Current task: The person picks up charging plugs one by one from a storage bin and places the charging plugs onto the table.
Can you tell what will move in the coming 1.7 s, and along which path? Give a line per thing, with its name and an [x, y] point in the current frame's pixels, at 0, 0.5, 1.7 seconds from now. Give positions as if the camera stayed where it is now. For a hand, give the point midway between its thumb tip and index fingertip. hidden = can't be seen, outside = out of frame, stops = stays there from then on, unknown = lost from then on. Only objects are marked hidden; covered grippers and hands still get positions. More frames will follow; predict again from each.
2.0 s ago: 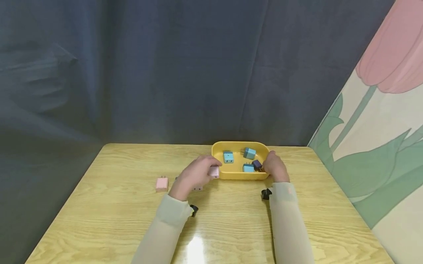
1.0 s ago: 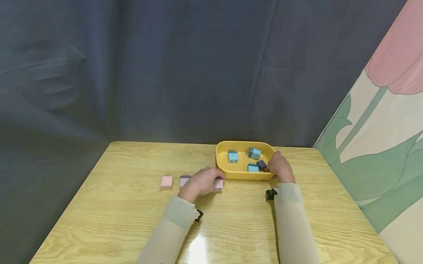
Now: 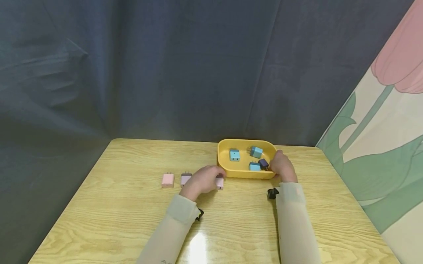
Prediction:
left hand: [227, 182] [227, 181] [229, 162]

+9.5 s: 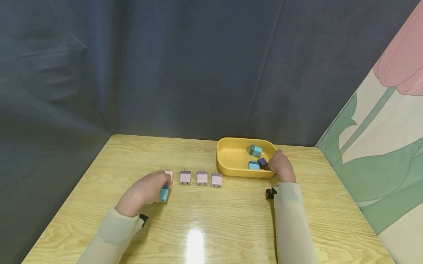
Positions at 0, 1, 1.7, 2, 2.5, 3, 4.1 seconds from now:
left hand: [169, 194] [168, 197] [169, 197] [169, 197] [172, 193] [198, 182] [262, 164]

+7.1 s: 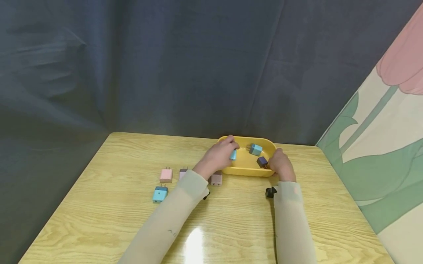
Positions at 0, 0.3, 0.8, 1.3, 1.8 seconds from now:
teal charging plug: [233, 155] [226, 156] [205, 164] [181, 175] [181, 191]
left hand: [241, 155] [234, 155] [214, 163] [189, 177] [187, 192]

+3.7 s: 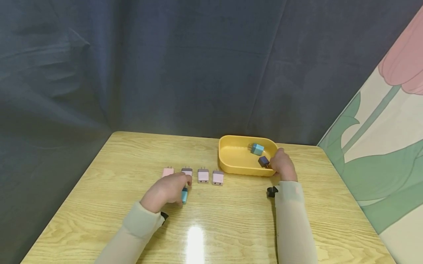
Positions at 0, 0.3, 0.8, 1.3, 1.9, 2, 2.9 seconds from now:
left hand: [191, 197] [190, 193] [190, 186] [195, 183] [226, 172] [232, 170] [266, 153]

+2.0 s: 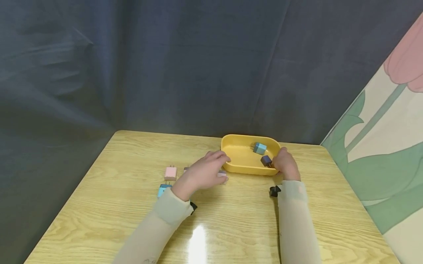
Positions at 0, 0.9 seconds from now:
left hand: [234, 169] [269, 153]

